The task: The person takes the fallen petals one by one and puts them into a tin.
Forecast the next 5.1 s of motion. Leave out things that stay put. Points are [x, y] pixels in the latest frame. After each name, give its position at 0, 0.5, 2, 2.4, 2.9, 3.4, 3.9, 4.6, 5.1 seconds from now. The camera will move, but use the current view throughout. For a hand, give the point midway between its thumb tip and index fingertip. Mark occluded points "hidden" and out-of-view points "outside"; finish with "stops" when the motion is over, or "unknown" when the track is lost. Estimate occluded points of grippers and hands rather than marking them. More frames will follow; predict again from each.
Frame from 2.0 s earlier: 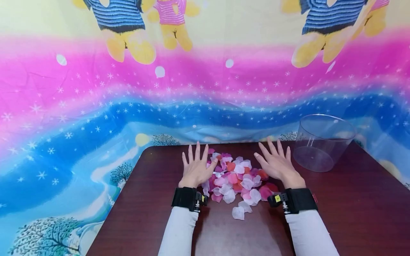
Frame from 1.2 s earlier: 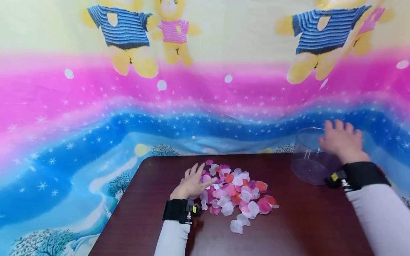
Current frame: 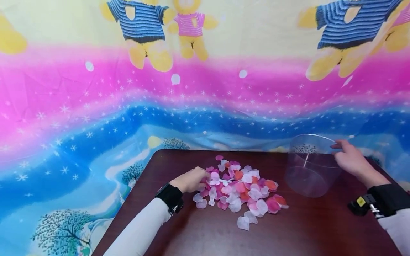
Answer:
clear plastic tub: [314, 165] [297, 175] [289, 181] stops
red fabric petal: hidden hidden [212, 169] [260, 157] hidden hidden hidden hidden hidden
pink fabric petal: hidden hidden hidden hidden hidden hidden hidden [211, 173] [253, 156]
left hand: [208, 187] [204, 182] [214, 167] [262, 155] [280, 156] [236, 161] [215, 182] [215, 176] [251, 156]
right hand: [339, 146] [318, 153] [295, 157] stops

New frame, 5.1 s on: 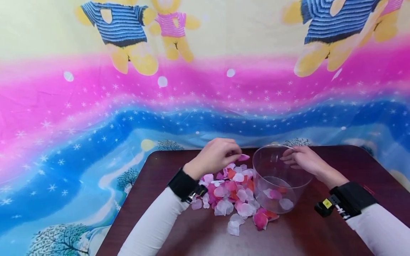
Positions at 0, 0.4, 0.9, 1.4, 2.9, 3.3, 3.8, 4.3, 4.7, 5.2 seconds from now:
pink fabric petal: [243, 158] [264, 167] hidden hidden hidden hidden hidden hidden hidden hidden
white fabric petal: hidden hidden hidden [196, 180] [267, 172] hidden hidden hidden hidden hidden
white fabric petal: hidden hidden hidden hidden hidden hidden [200, 184] [201, 186] [214, 165] [265, 170]
left hand: [241, 158] [265, 163] [223, 165] [199, 183] [267, 166] [243, 162] [206, 188] [206, 192] [221, 171] [262, 165]

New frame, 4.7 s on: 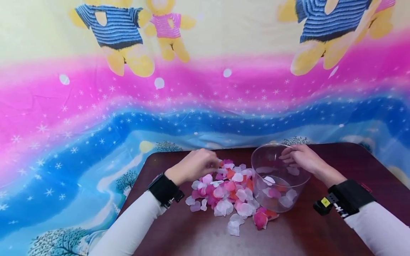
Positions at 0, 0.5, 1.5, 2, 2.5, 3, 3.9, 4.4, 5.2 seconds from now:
white fabric petal: [213, 166] [264, 169] hidden hidden hidden hidden hidden hidden hidden
magenta fabric petal: hidden hidden [198, 187] [204, 174] [247, 158] [263, 173] hidden hidden hidden
pale pink fabric petal: hidden hidden hidden hidden hidden hidden [199, 184] [200, 187] [240, 167]
left hand: [219, 171] [260, 165] [201, 193] [205, 179] [245, 159] [259, 164] [204, 187] [203, 193] [243, 172]

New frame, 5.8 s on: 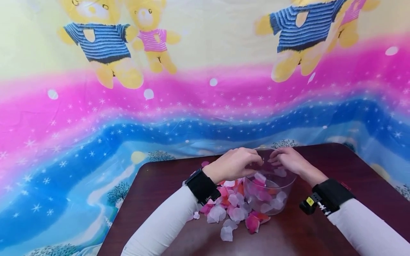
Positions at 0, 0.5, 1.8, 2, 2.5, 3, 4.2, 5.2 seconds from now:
red-orange fabric petal: hidden hidden [198, 185] [202, 177] [235, 161] [262, 168] hidden hidden
light pink fabric petal: hidden hidden hidden hidden hidden hidden [199, 186] [221, 166]
left hand: [260, 171] [221, 180] [204, 190] [206, 182] [231, 163] [258, 168] [206, 189] [219, 166]

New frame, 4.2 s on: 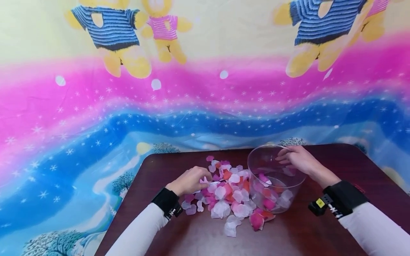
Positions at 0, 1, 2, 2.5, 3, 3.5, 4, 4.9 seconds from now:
light pink fabric petal: [205, 181] [229, 163] hidden hidden hidden hidden hidden hidden
magenta fabric petal: hidden hidden hidden hidden hidden [215, 187] [221, 183] [259, 169]
left hand: [212, 184] [228, 163] [230, 173] [222, 192] [221, 196] [222, 191] [223, 185] [256, 163]

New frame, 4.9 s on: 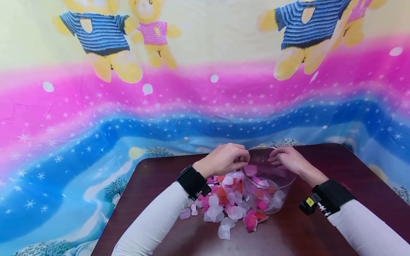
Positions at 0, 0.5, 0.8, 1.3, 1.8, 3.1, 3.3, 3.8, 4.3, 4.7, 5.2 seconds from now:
red-orange fabric petal: hidden hidden hidden [216, 184] [222, 167] hidden hidden hidden hidden hidden hidden
pale pink fabric petal: hidden hidden hidden hidden hidden hidden hidden hidden [213, 192] [214, 192] [208, 174]
left hand: [247, 165] [224, 174] [221, 187] [220, 189] [219, 165] [236, 159] [224, 166] [214, 197] [218, 197] [217, 196] [212, 180]

